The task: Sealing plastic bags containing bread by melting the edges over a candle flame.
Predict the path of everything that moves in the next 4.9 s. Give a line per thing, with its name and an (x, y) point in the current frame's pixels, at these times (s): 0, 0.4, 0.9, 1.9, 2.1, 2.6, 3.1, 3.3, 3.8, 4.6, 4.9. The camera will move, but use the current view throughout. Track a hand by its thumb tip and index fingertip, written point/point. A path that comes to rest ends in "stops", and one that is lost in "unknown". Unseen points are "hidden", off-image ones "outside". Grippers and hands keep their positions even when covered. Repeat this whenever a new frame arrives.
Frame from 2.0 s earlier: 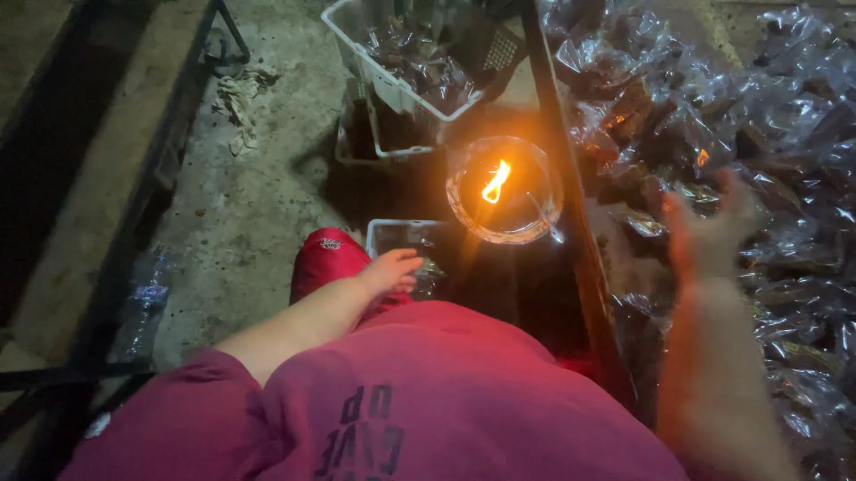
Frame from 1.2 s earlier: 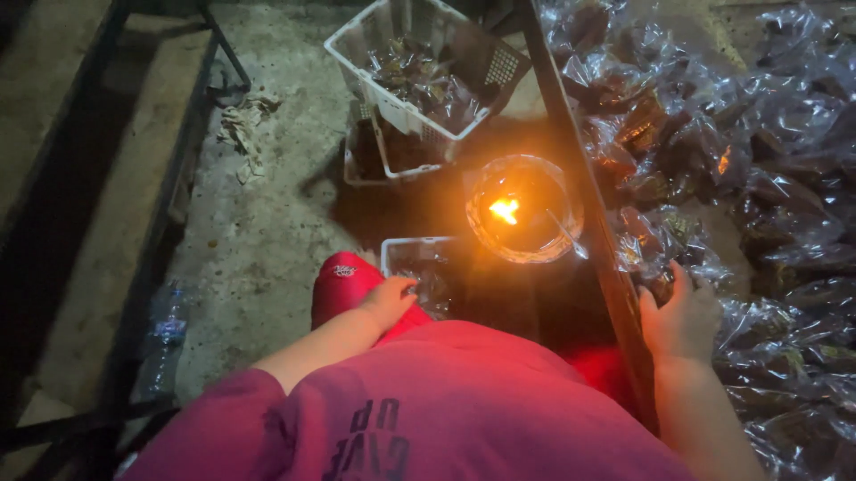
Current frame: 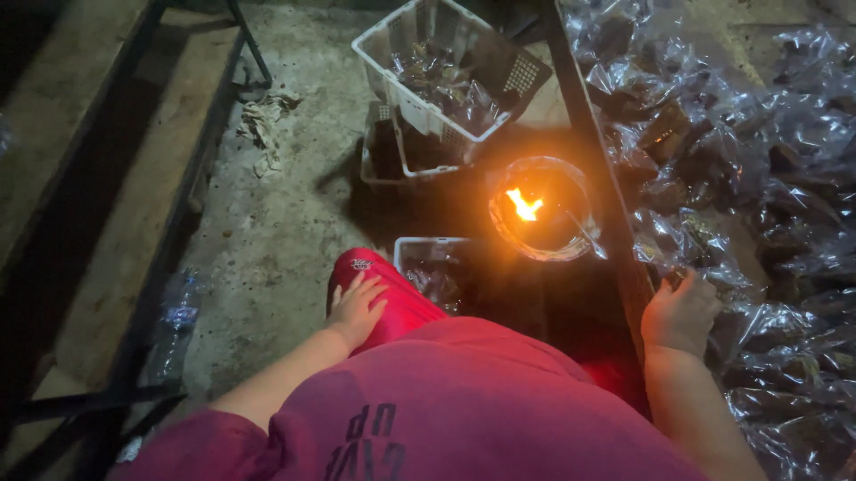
clear plastic bag of bread: (674, 274) (672, 274) (669, 271) (552, 275) (526, 291) (532, 305) (527, 304) (519, 298) (508, 266) (500, 303) hidden
left hand: (385, 298)/(388, 287) (385, 296)/(388, 289) (383, 294)/(386, 287) (511, 275)/(506, 252) (523, 296)/(523, 271) (512, 301)/(508, 282) (531, 333)/(528, 289) (525, 315)/(525, 293) (495, 271)/(492, 249) (526, 296)/(516, 285) (492, 291)/(484, 280)
right hand: (667, 285)/(686, 276) (664, 285)/(680, 276) (665, 280)/(681, 273) (558, 269)/(577, 239) (504, 298)/(525, 264) (553, 278)/(553, 263) (536, 280)/(539, 284) (515, 286)/(520, 289) (510, 267)/(513, 270) (529, 282)/(532, 288) (626, 259)/(655, 252)

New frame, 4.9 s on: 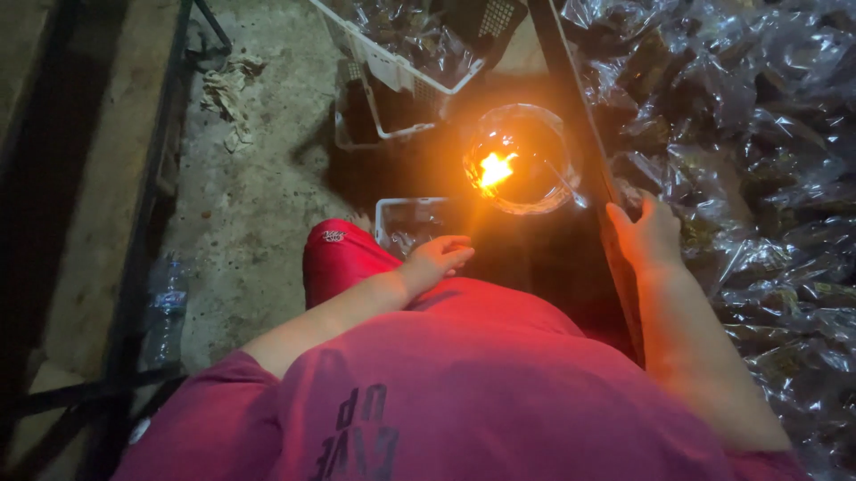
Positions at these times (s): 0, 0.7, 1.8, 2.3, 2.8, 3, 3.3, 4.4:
clear plastic bag of bread: (637, 187) (490, 246) (492, 256) (476, 260) (511, 209) (496, 214) (481, 258) hidden
clear plastic bag of bread: hidden (654, 185) (654, 185) (654, 185) (654, 185) (654, 185) (654, 185) (495, 250)
left hand: (473, 251)/(467, 241) (484, 245)/(470, 219) (504, 279)/(498, 252) (481, 241)/(493, 235) (464, 235)/(469, 220) (477, 255)/(484, 271) (480, 258)/(472, 238) (493, 259)/(490, 222)
right hand: (609, 207)/(639, 197) (561, 216)/(568, 208) (510, 229)/(506, 232) (468, 261)/(473, 260) (512, 192)/(519, 198) (503, 190)/(513, 221) (474, 264)/(483, 275) (502, 250)/(496, 218)

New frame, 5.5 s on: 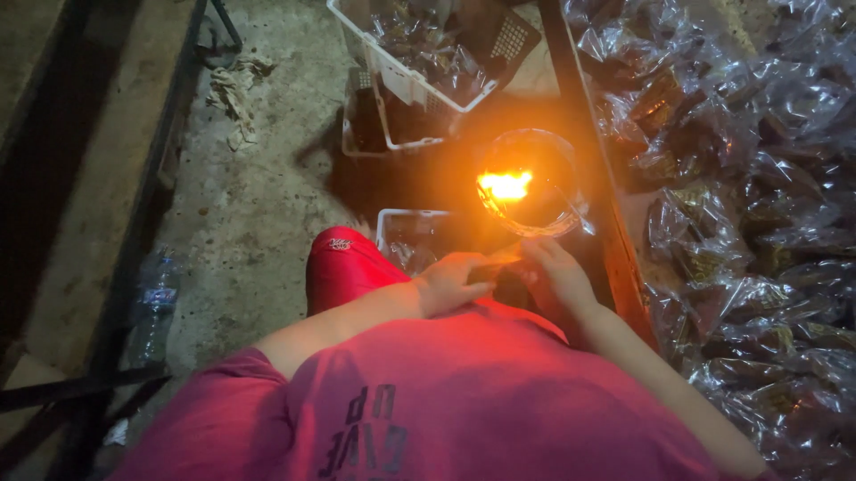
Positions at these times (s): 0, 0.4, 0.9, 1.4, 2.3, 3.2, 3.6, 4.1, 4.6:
clear plastic bag of bread: (503, 267) (480, 275) (520, 224) (492, 270) hidden hidden hidden hidden hidden
clear plastic bag of bread: (677, 224) (677, 224) (677, 224) (677, 224) (640, 218) (485, 271) (499, 260) (479, 278) (523, 229)
left hand: (497, 288)/(498, 274) (482, 254)/(505, 251) (477, 252)/(478, 241) (504, 267)/(506, 244) (485, 264)/(482, 248) (477, 256)/(475, 254) (496, 284)/(494, 267) (498, 262)/(506, 249) (467, 242)/(476, 231)
right hand: (517, 272)/(517, 249) (476, 273)/(484, 286) (525, 209)/(529, 215) (494, 275)/(494, 280) (630, 214)/(644, 197) (500, 272)/(506, 261) (490, 246)/(497, 250) (476, 278)/(474, 279) (517, 219)/(518, 229)

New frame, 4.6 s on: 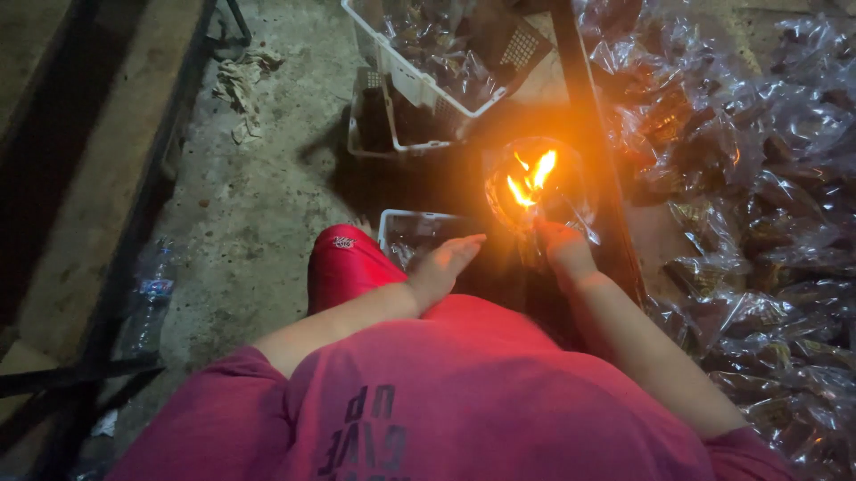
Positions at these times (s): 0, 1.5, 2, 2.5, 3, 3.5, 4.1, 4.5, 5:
clear plastic bag of bread: (705, 273) (639, 251) (500, 274) (502, 263) (487, 275) (526, 234) (499, 275) hidden hidden
left hand: (474, 244)/(482, 234) (500, 278)/(497, 250) (487, 263)/(479, 265) (503, 293)/(500, 273) (494, 267)/(500, 269) (471, 248)/(468, 221) (491, 275)/(497, 254) (480, 269)/(472, 245) (490, 273)/(493, 256)
right hand: (525, 224)/(524, 234) (610, 251)/(622, 229) (510, 266)/(511, 250) (526, 243)/(528, 247) (472, 284)/(473, 285) (538, 234)/(531, 228) (511, 264)/(508, 275) (683, 278)/(702, 266) (681, 263)/(700, 241)

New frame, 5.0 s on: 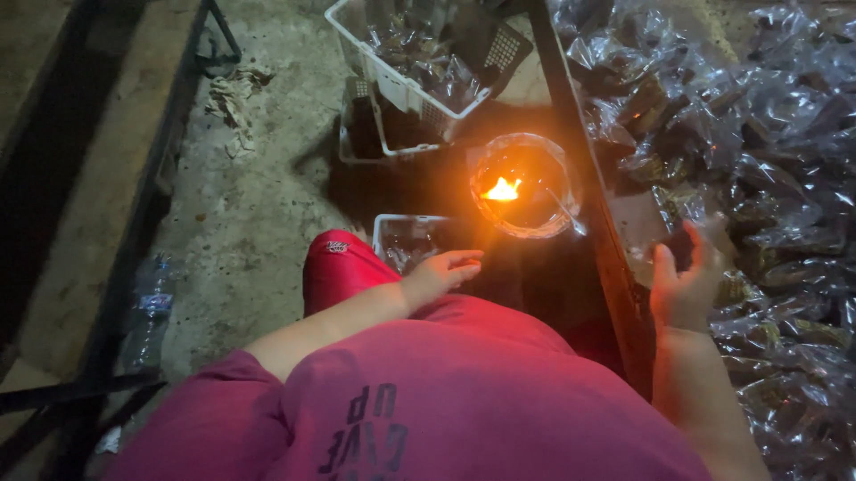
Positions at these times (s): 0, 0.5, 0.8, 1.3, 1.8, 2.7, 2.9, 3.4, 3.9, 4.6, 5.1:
clear plastic bag of bread: (687, 246) (478, 263) (489, 260) (483, 267) (478, 263) (506, 245) (473, 254) hidden hidden hidden hidden
clear plastic bag of bread: hidden hidden hidden hidden hidden hidden hidden hidden (733, 266) (682, 225) (476, 265)
left hand: (477, 269)/(481, 253) (477, 272)/(475, 243) (484, 274)/(481, 249) (475, 266)/(477, 248) (500, 281)/(501, 253) (469, 277)/(472, 277) (471, 260)/(466, 260) (461, 266)/(452, 243) (467, 269)/(469, 257) (470, 271)/(471, 257) (479, 273)/(474, 242)
right hand: (663, 249)/(680, 226) (475, 285)/(485, 260) (499, 260)/(514, 225) (496, 256)/(497, 264) (480, 257)/(477, 257) (502, 226)/(500, 234) (484, 259)/(487, 270) (726, 270)/(754, 269) (714, 256)/(734, 262) (663, 221)/(688, 207) (515, 254)/(520, 242)

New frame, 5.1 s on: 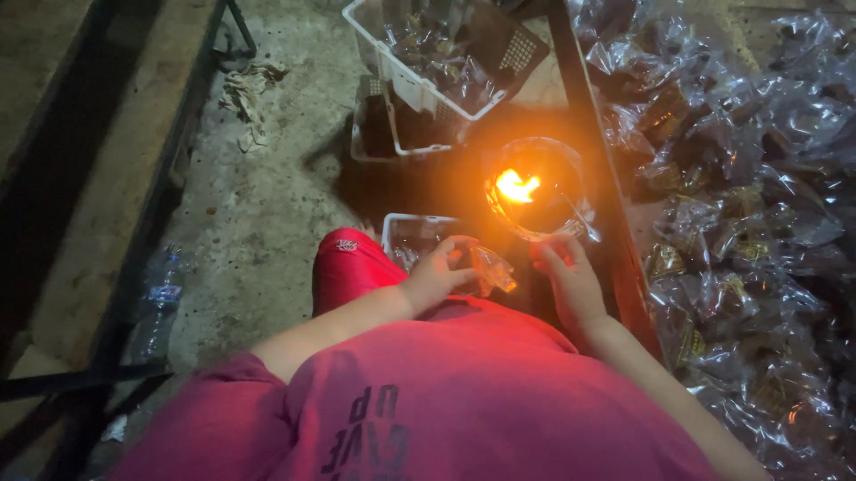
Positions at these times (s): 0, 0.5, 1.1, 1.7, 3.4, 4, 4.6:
clear plastic bag of bread: (682, 227) (682, 227) (682, 227) (682, 227) (682, 227) (685, 233) (492, 270)
left hand: (490, 277)/(486, 245) (486, 274)/(486, 265) (474, 258)/(469, 256) (501, 295)/(497, 284) (485, 268)/(487, 245) (476, 271)/(481, 259) (496, 279)/(492, 258)
right hand: (528, 259)/(533, 247) (505, 268)/(522, 242) (511, 258)/(516, 273) (486, 267)/(486, 263) (504, 264)/(504, 282) (654, 265)/(664, 232) (483, 296)/(505, 233)

